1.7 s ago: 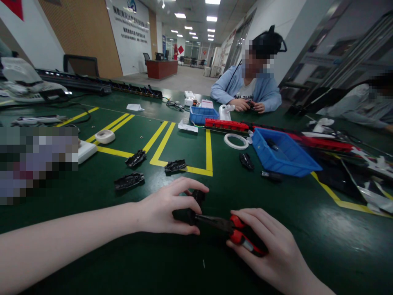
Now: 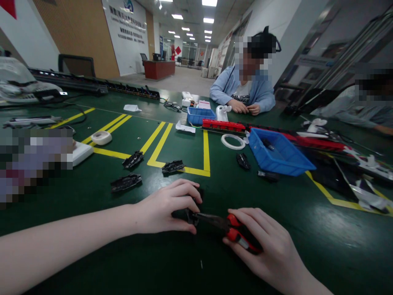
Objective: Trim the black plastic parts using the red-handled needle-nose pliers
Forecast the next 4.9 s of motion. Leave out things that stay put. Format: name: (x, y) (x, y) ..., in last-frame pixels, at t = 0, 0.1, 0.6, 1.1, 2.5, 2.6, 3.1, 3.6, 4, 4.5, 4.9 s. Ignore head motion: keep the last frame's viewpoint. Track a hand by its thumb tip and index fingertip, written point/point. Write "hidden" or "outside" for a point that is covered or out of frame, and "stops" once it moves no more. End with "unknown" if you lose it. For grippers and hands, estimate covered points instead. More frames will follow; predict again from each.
left hand: (192, 231)/(196, 215) (193, 231)/(197, 215) (195, 237)/(198, 218) (194, 223)/(199, 209) (192, 216)/(199, 206) (192, 216)/(199, 207) (192, 218)/(200, 207) (194, 224)/(199, 210) (195, 223)/(200, 208) stops

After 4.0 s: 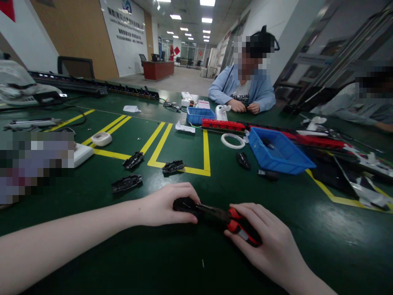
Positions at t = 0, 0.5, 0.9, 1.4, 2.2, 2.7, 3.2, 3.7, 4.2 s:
red-handled needle-nose pliers: (231, 220) (231, 221) (232, 220) (233, 221) (233, 222) (235, 222) (234, 209) (236, 209) (234, 217)
left hand: (196, 222)/(201, 208) (195, 221)/(202, 207) (196, 220)/(201, 207) (197, 221)/(201, 207) (197, 225)/(201, 210) (198, 225)/(200, 210) (198, 219)/(201, 206) (197, 215)/(203, 200) (196, 215)/(204, 201)
right hand: (230, 229)/(230, 208) (231, 229)/(230, 209) (230, 228)/(229, 208) (231, 228)/(230, 208) (231, 232)/(229, 211) (231, 230)/(231, 207) (232, 216)/(233, 197) (245, 228)/(244, 202) (235, 231)/(241, 210)

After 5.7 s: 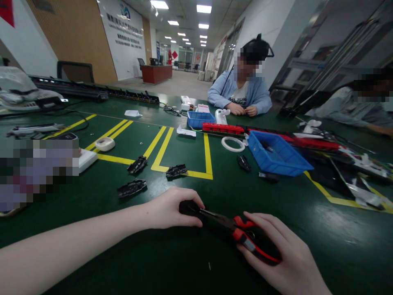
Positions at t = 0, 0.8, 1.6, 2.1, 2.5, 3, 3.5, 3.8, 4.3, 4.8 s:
left hand: (201, 226)/(204, 211) (202, 231)/(210, 212) (203, 227)/(211, 212) stops

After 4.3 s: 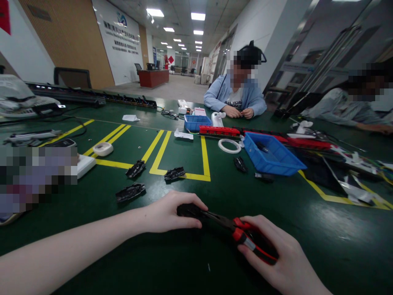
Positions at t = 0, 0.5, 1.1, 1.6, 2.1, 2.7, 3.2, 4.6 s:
left hand: (201, 226)/(209, 211) (200, 228)/(210, 211) (201, 224)/(216, 213) (200, 224)/(211, 209) (200, 223)/(217, 215) (201, 223)/(218, 213) (200, 226)/(210, 212) (201, 229)/(210, 214)

